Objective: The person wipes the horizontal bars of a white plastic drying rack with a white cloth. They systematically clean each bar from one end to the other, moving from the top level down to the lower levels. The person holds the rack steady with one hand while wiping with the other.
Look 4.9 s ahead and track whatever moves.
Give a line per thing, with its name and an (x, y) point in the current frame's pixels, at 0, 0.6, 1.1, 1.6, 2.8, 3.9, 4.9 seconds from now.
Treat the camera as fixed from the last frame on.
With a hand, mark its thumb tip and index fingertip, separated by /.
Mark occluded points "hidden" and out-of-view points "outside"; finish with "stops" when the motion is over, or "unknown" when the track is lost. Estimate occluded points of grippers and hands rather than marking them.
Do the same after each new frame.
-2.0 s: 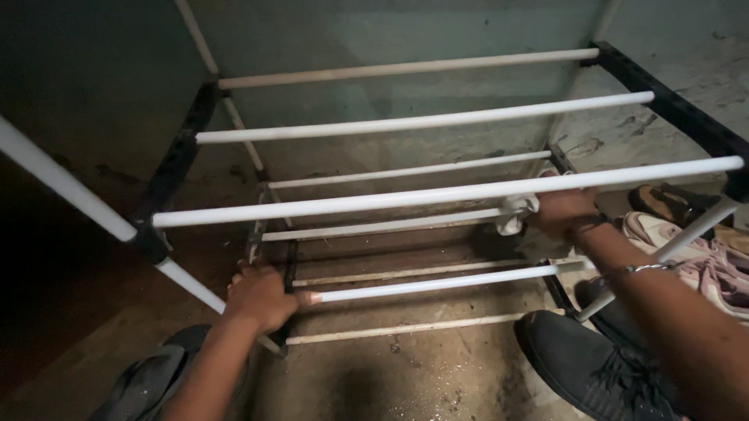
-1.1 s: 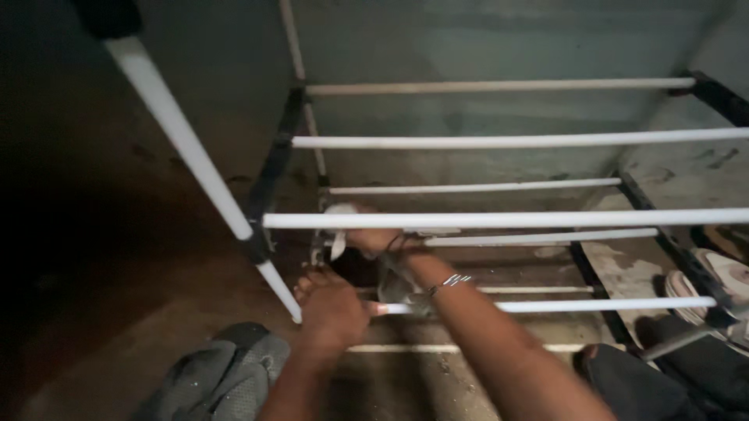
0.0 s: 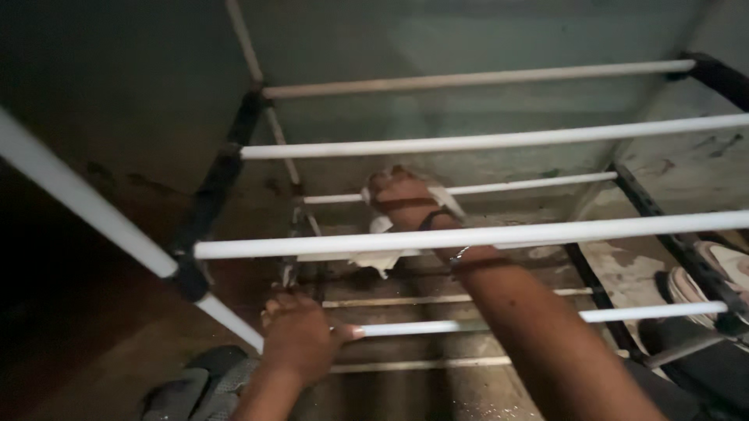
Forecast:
white cloth: (396, 216) (600, 201) (546, 266) (487, 301) outside outside (103, 154)
left hand: (360, 332)/(298, 305) (356, 323)/(294, 291) (377, 327)/(347, 316) (480, 279)/(488, 269) outside unknown
right hand: (391, 217)/(376, 193) (603, 198)/(600, 184) (578, 269)/(564, 247) (536, 368)/(515, 257) outside outside outside

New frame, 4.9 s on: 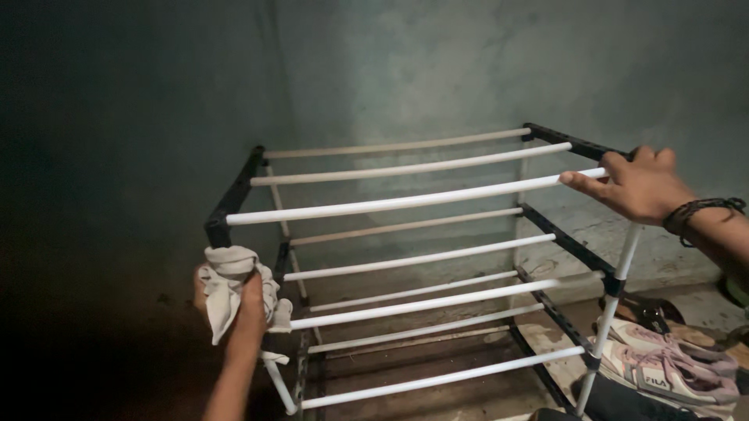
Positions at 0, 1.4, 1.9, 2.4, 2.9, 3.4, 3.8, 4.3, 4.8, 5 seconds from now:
white cloth: (240, 292) (236, 308) (246, 309) (229, 296) (267, 361) (280, 337) (312, 321) (464, 300) (561, 299) (547, 305)
left hand: (250, 270)/(237, 261) (259, 281)/(261, 285) (266, 277)/(238, 266) (248, 262)/(259, 265) (263, 372)/(242, 346) (322, 330)/(327, 301) (367, 327)/(371, 297) (499, 306)/(502, 278) (596, 311)/(588, 275) (582, 295)/(580, 273)
right hand: (567, 186)/(608, 192) (566, 186)/(608, 186) (567, 182)/(604, 187) (566, 186)/(607, 189) (565, 184)/(601, 190) (562, 187)/(597, 182) (563, 186)/(605, 182) (561, 186)/(607, 180) (560, 195)/(605, 181) (566, 189)/(601, 173)

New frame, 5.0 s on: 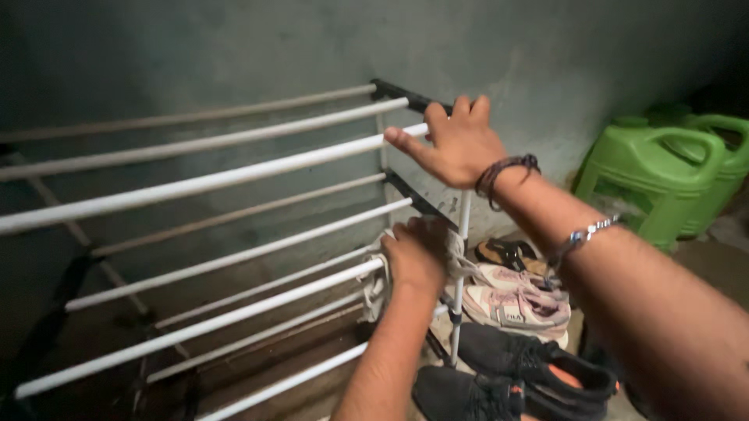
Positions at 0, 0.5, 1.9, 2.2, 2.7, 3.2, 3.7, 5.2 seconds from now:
white cloth: (404, 263) (371, 274) (110, 312) (41, 299) (5, 231) (73, 230) (126, 216) (379, 151)
left hand: (433, 248)/(432, 226) (384, 262)/(387, 243) (73, 292)/(116, 256) outside/(50, 257) outside outside outside outside
right hand: (390, 140)/(432, 121) (409, 137)/(450, 121) (145, 296)/(173, 242) (70, 275)/(51, 223) outside outside (28, 272)/outside (315, 179)/(291, 128)

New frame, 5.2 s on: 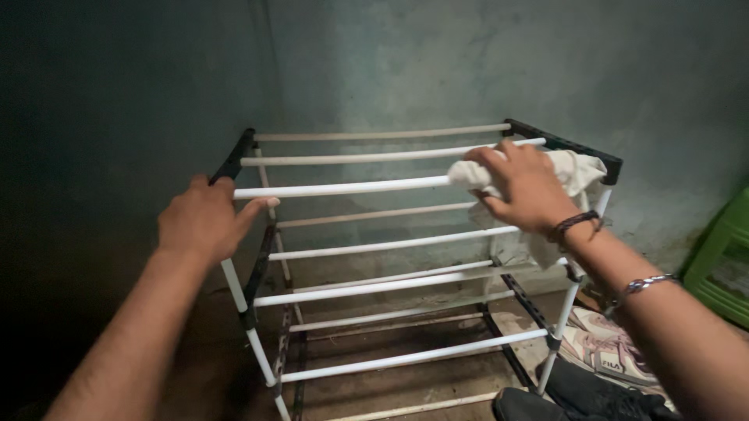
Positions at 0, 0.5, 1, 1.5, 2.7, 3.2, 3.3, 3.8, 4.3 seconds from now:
white cloth: (538, 185) (555, 186) (434, 190) (326, 200) (445, 191) (537, 184) (555, 186) (567, 184) (466, 188)
left hand: (269, 200)/(226, 203) (263, 196)/(225, 193) (267, 198)/(225, 191) (261, 231)/(224, 180) (262, 236)/(210, 192) (264, 245)/(209, 186) (266, 245)/(209, 186) (283, 245)/(220, 182) (284, 250)/(218, 180)
right hand: (480, 198)/(470, 159) (506, 192)/(509, 151) (374, 204)/(372, 165) (245, 220)/(239, 170) (390, 207)/(383, 169) (483, 195)/(482, 157) (499, 195)/(501, 154) (525, 194)/(528, 152) (417, 199)/(420, 160)

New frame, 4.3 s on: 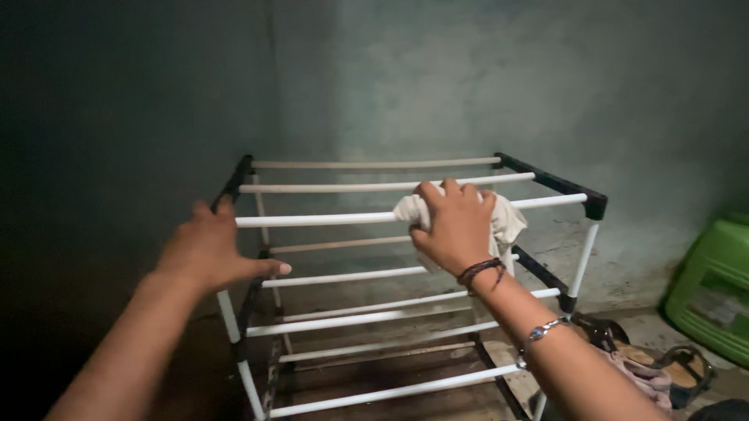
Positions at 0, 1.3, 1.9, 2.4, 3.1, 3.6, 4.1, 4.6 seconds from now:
white cloth: (462, 220) (338, 230) (401, 222) (470, 215) (562, 220) (545, 219) (460, 220) (351, 229)
left hand: (285, 278)/(223, 207) (250, 277)/(227, 217) (247, 276)/(225, 211) (216, 259)/(209, 200) (219, 259)/(213, 204) stops
right hand: (415, 229)/(419, 192) (269, 247)/(271, 207) (341, 237)/(343, 204) (416, 229)/(418, 200) (509, 224)/(515, 190) (495, 223)/(500, 186) (400, 227)/(409, 196) (281, 247)/(290, 203)

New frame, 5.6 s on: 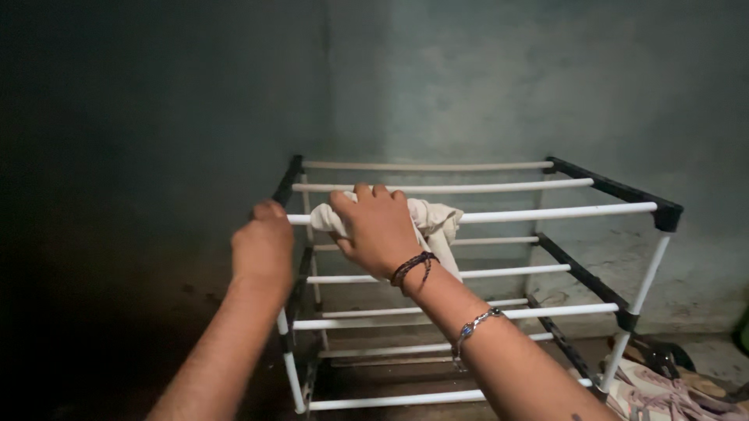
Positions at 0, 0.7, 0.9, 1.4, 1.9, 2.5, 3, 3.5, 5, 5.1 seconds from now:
white cloth: (400, 225) (497, 223) (529, 222) (608, 229) (612, 228) (514, 225) (418, 229) (368, 232) (535, 224) (550, 227)
left hand: (271, 239)/(264, 207) (264, 240)/(258, 204) (264, 249)/(258, 202) (264, 258)/(255, 201) (261, 248)/(256, 203) (260, 253)/(255, 207) (260, 258)/(263, 205) (272, 258)/(265, 215) (262, 253)/(257, 209) (263, 254)/(257, 206)
right hand: (336, 236)/(337, 204) (437, 232)/(440, 204) (469, 231)/(473, 201) (552, 233)/(555, 198) (558, 230)/(562, 196) (455, 229)/(458, 195) (358, 233)/(361, 201) (288, 237)/(293, 202) (471, 233)/(479, 204) (487, 233)/(494, 205)

